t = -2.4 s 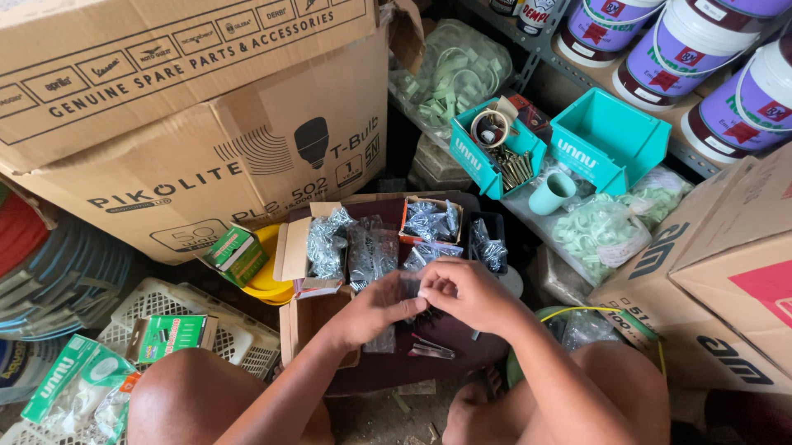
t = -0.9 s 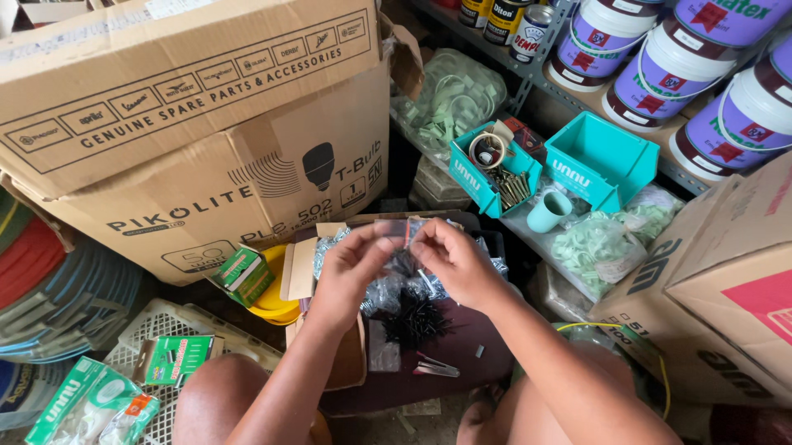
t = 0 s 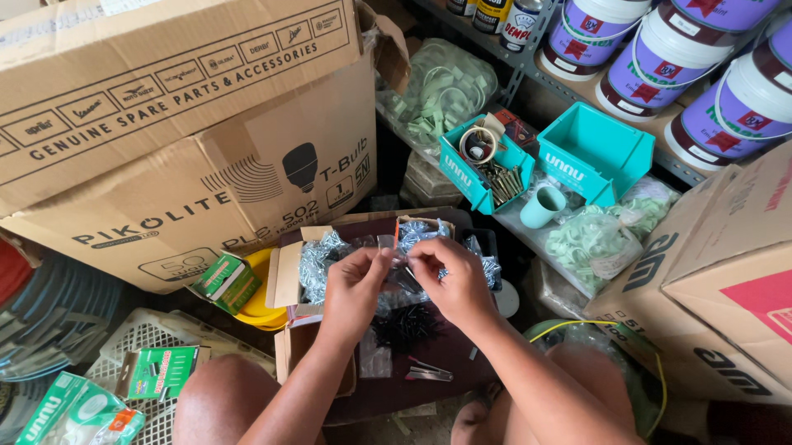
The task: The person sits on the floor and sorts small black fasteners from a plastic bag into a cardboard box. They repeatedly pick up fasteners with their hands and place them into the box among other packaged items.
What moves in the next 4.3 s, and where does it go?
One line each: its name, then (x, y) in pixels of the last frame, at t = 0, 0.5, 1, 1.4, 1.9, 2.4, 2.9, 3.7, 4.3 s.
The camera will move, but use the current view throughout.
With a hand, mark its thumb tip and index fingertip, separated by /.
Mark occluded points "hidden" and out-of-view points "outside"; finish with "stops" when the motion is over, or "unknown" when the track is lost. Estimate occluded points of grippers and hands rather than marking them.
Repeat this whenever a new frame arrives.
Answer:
small clear bag of black screws: (398, 272) (399, 268) (401, 280) (398, 278) (399, 290) (407, 290) (410, 294) (399, 299) (385, 312)
left hand: (388, 252)/(400, 260) (393, 251)/(402, 250) (402, 260)/(397, 241) (394, 259)/(397, 260) (393, 266)/(400, 269) (401, 274)/(405, 275) (402, 276)/(405, 280) (392, 282)/(396, 279) (386, 302)/(386, 297)
right hand: (414, 257)/(409, 253) (409, 261)/(394, 252) (411, 267)/(408, 258) (408, 260)/(398, 253) (413, 265)/(402, 263) (417, 265)/(404, 263) (413, 277)/(407, 272) (416, 274)/(401, 275) (398, 299)/(396, 299)

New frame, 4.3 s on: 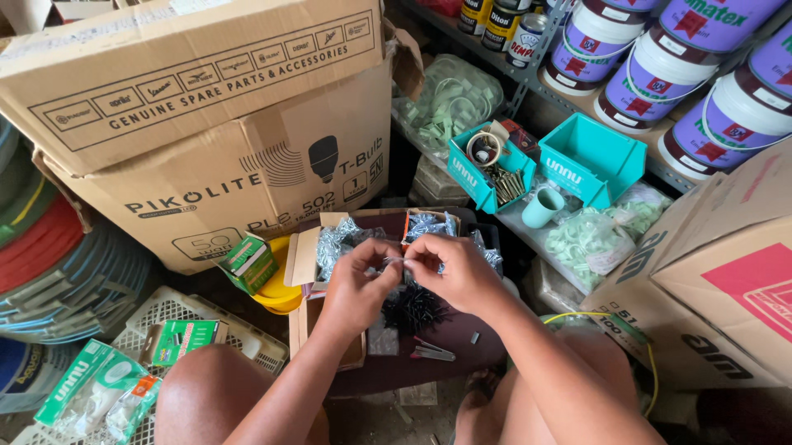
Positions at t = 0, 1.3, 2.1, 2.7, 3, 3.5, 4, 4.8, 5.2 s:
small clear bag of black screws: (398, 274) (386, 265) (393, 281) (407, 294) (406, 288) (404, 278) (402, 269) (317, 214) (400, 281)
small metal and pink stapler: (432, 351) (422, 348) (435, 289) (426, 298) (432, 295) (438, 294) (432, 273) (422, 354) (435, 347)
left hand: (399, 266)/(399, 262) (391, 260)/(388, 258) (396, 294)/(398, 251) (406, 299)/(416, 261) (408, 294)/(430, 269) (404, 289)/(436, 271) (402, 286)/(404, 261) (318, 226)/(309, 222) (395, 288)/(387, 271)
right hand: (410, 264)/(408, 263) (423, 362)/(433, 338) (420, 305)/(416, 278) (415, 312)/(420, 285) (414, 306)/(423, 284) (413, 297)/(435, 290) (418, 284)/(422, 265) (428, 361)/(423, 346) (422, 303)/(416, 298)

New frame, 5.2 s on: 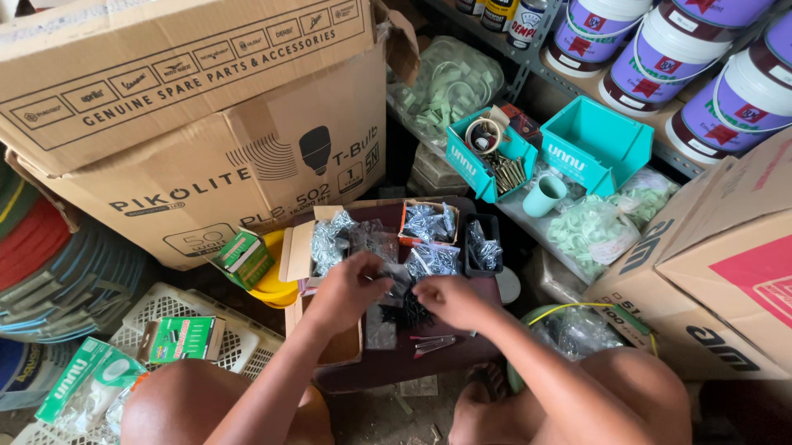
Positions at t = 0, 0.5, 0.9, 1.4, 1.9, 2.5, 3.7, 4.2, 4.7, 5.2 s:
small clear bag of black screws: (395, 279) (434, 267) (505, 231) (492, 237) (370, 314) (325, 328) (325, 328) (325, 328) hidden hidden
small clear plastic bag: hidden hidden hidden hidden hidden hidden (381, 330) (382, 305) (397, 288) (384, 255)
left hand: (392, 285)/(383, 266) (419, 283)/(415, 256) (391, 255)/(387, 242) (366, 251)/(363, 242) (322, 246)/(325, 241) (310, 252)/(314, 248) (337, 248)/(341, 250) (355, 266)/(352, 257) (401, 291)/(400, 292) (383, 260)/(393, 252)
right hand: (420, 299)/(415, 294) (433, 282)/(438, 281) (499, 240)/(506, 234) (489, 244)/(497, 240) (367, 313)/(372, 299) (424, 259)/(427, 269) (388, 357)/(391, 362) (391, 296)/(388, 296) (412, 264)/(404, 242) (407, 257)/(404, 253)

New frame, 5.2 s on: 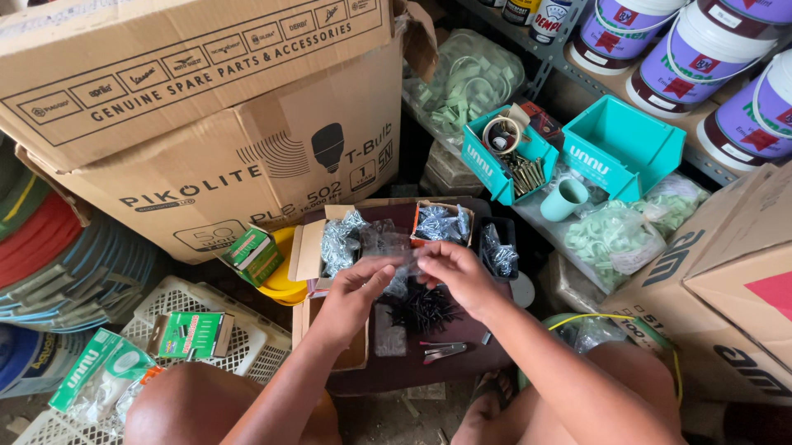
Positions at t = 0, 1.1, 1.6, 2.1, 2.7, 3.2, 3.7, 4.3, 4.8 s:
small clear plastic bag: (396, 260) (400, 288) (386, 296) (382, 308) (385, 306) (396, 299) (406, 302) (400, 304) (393, 301)
black screw: hidden hidden hidden hidden hidden (421, 251) (421, 261) (408, 278) hidden
left hand: (394, 266)/(406, 258) (397, 269)/(411, 262) (403, 299)/(397, 288) (389, 288)/(395, 285) (385, 279)/(397, 288) (392, 280)/(404, 283) (404, 284)/(411, 283) (405, 283)/(405, 282) (397, 272)/(403, 280)
right hand: (419, 262)/(416, 257) (446, 298)/(448, 294) (434, 317)/(431, 292) (434, 315)/(430, 292) (426, 299)/(428, 297) (434, 252)/(427, 251) (436, 257)/(426, 255) (417, 282)/(418, 274) (414, 283)/(412, 275)

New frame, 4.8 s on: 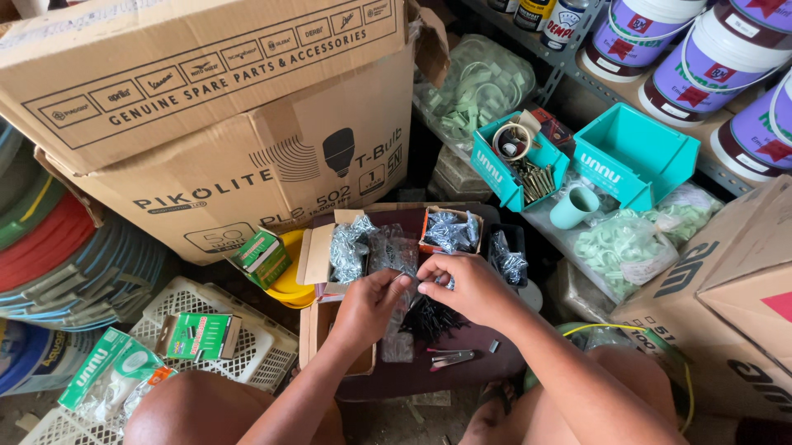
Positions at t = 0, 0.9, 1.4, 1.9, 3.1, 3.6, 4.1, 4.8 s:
small clear plastic bag: (402, 307) (419, 293) (419, 295) (414, 293) (393, 279) (393, 277) (398, 280) (396, 294)
black screw: hidden hidden hidden hidden hidden (425, 262) (422, 268) (402, 293)
left hand: (406, 278)/(412, 286) (417, 277)/(427, 276) (412, 281)/(429, 284) (410, 280)/(429, 278) (381, 275)/(400, 275) (378, 273)/(397, 272) (381, 277)/(398, 279) (387, 283)/(405, 287)
right hand: (424, 289)/(422, 281) (441, 282)/(445, 282) (434, 302)/(437, 282) (435, 303)/(430, 296) (422, 299)/(425, 289) (431, 268)/(426, 259) (427, 273)/(423, 262) (425, 295)/(407, 290)

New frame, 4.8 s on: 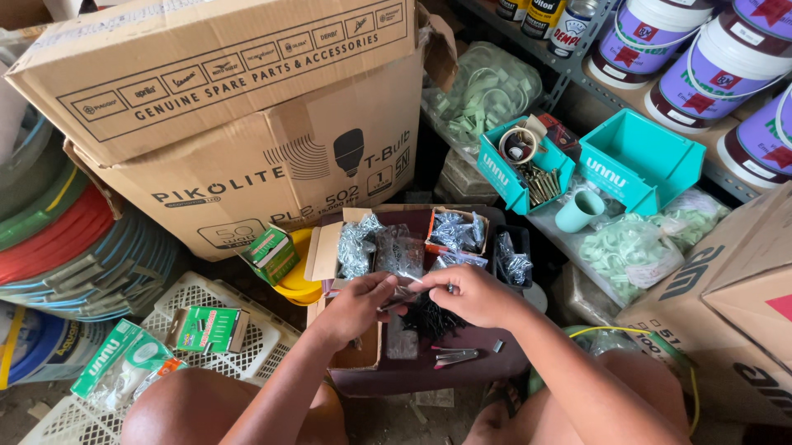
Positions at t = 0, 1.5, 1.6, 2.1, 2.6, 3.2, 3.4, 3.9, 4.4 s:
small clear plastic bag: (402, 290) (399, 282) (399, 280) (401, 272) (423, 278) (422, 275) (420, 278) (401, 273) (401, 276)
left hand: (394, 279)/(411, 284) (385, 273)/(402, 277) (385, 273)/(402, 276) (389, 270)/(405, 272) (415, 269)/(432, 278) (410, 268)/(427, 278) (409, 268)/(423, 280) (387, 268)/(404, 273) (387, 269)/(404, 273)
right hand: (431, 292)/(413, 286) (435, 320)/(438, 311) (437, 319)/(439, 309) (449, 267)/(448, 258) (448, 276)/(441, 271) (440, 286)/(436, 274) (432, 298)/(426, 283) (444, 271)/(440, 270) (442, 316)/(440, 306)

